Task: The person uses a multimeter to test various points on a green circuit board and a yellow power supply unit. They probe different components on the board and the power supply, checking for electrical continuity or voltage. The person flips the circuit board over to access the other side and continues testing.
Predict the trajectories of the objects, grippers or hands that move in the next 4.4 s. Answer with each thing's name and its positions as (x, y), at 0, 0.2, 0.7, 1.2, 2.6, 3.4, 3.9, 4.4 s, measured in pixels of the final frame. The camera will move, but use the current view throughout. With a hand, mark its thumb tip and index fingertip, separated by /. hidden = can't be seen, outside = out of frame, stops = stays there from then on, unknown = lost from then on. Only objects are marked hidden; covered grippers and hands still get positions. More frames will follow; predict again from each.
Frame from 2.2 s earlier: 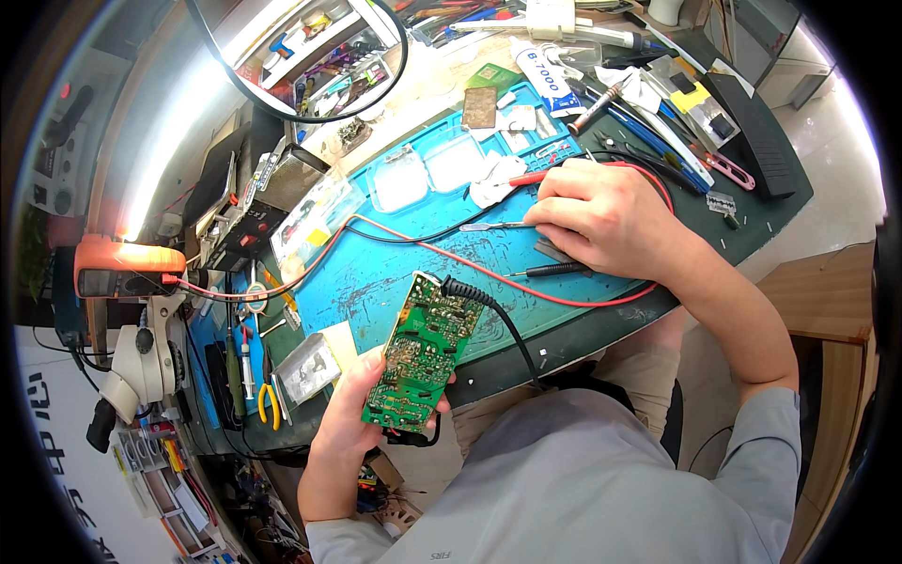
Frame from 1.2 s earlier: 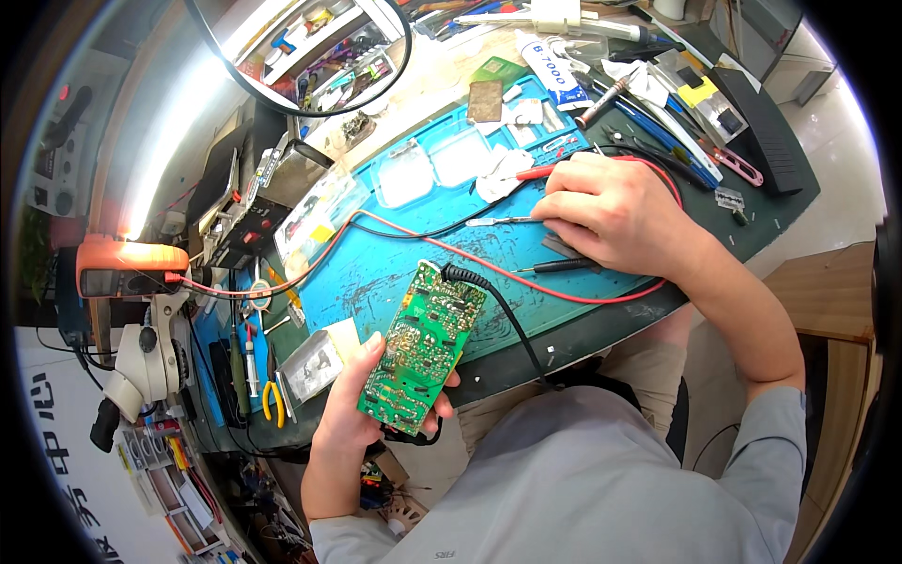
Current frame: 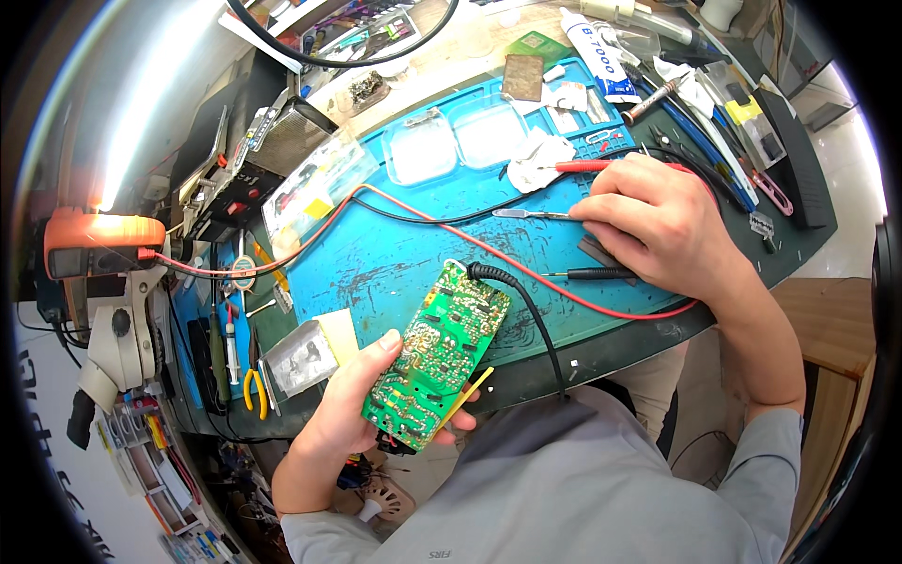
metal tweezers with yellow band: hidden hidden hidden hidden (688, 198) (560, 420) (552, 401) (549, 401)
left hand: (391, 326)/(452, 338) (394, 333)/(459, 343) (386, 332)/(459, 339) (377, 326)/(451, 327) (378, 332)/(456, 323) stops
right hand: (601, 226)/(592, 213) (601, 224)/(594, 212) (601, 214)/(596, 202) (645, 250)/(654, 236) (705, 201)/(694, 179) (509, 424)/(504, 383) (504, 399)/(500, 372) (507, 393)/(500, 375)

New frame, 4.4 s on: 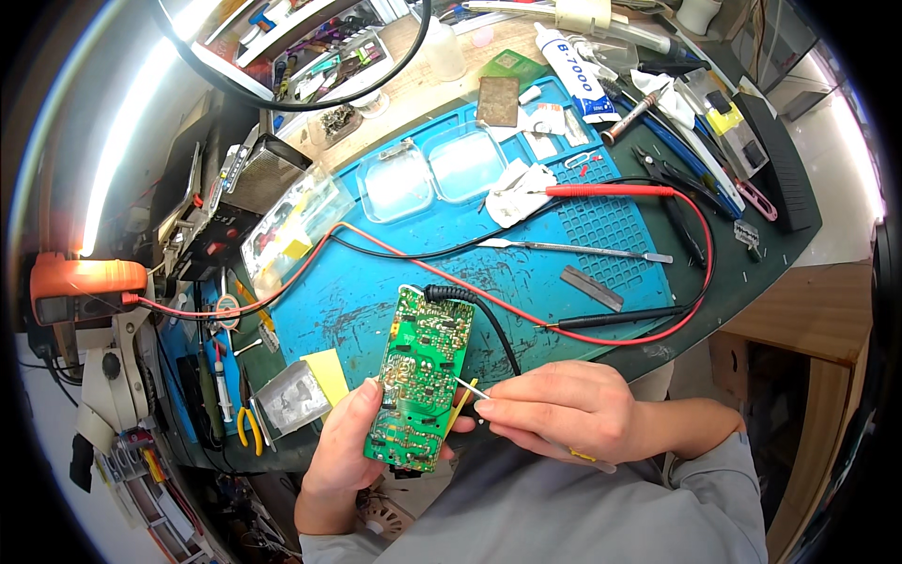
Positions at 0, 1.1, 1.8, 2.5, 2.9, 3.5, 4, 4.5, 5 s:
right hand: (497, 422)/(489, 408) (502, 427)/(488, 418) (509, 431)/(488, 417) (511, 426)/(494, 417) (512, 428)/(493, 414) (513, 432)/(493, 419) stops

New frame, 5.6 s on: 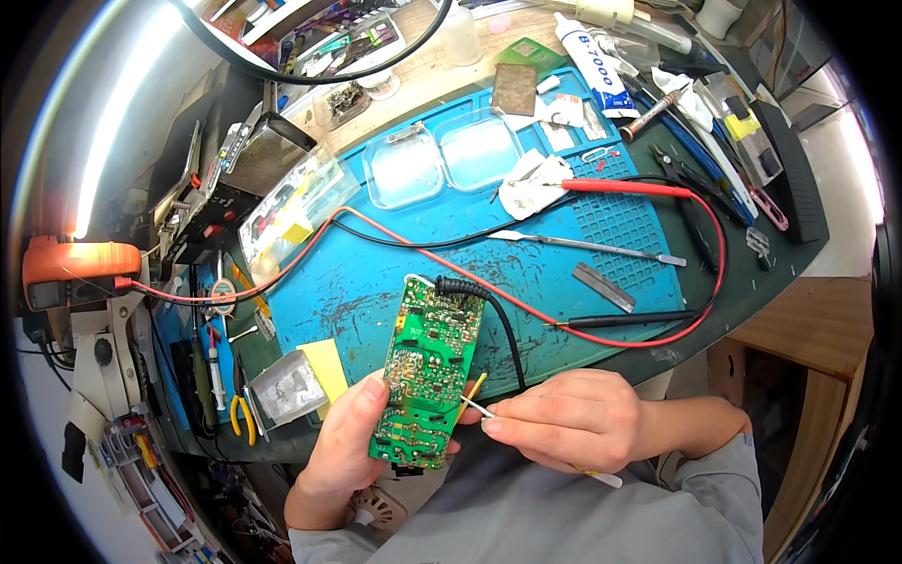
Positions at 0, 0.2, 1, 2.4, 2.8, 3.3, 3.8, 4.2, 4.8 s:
metal tweezers with yellow band: (543, 443) (541, 440) (549, 439) (544, 438) (592, 412) (625, 248) (641, 265) (637, 265) (631, 266)
right hand: (517, 433)/(497, 418) (518, 431)/(497, 415) (520, 421)/(501, 416) (518, 427)/(499, 416) (552, 408)/(546, 401) (633, 276)/(622, 239) (630, 300)/(630, 260) (237, 458)/(63, 332) unknown

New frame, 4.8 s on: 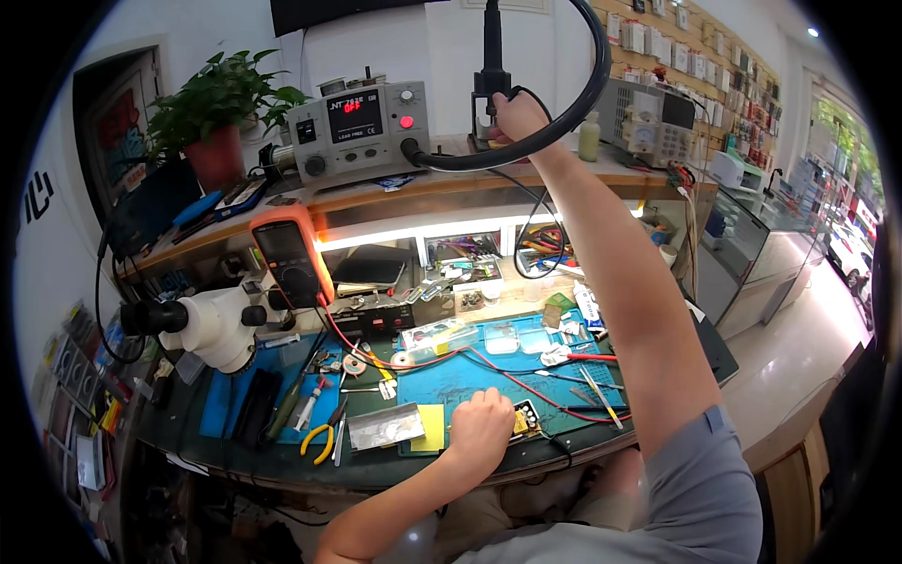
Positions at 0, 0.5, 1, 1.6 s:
blue and yellow soldering iron: hidden (640, 172) (659, 375) (593, 412)
left hand: (497, 422)/(495, 419) (374, 201)/(379, 152) (372, 134)/(403, 88) (475, 411)/(475, 360)
right hand: (495, 91)/(500, 112) (641, 159)/(631, 158) (661, 390)/(661, 359) (584, 442)/(592, 416)

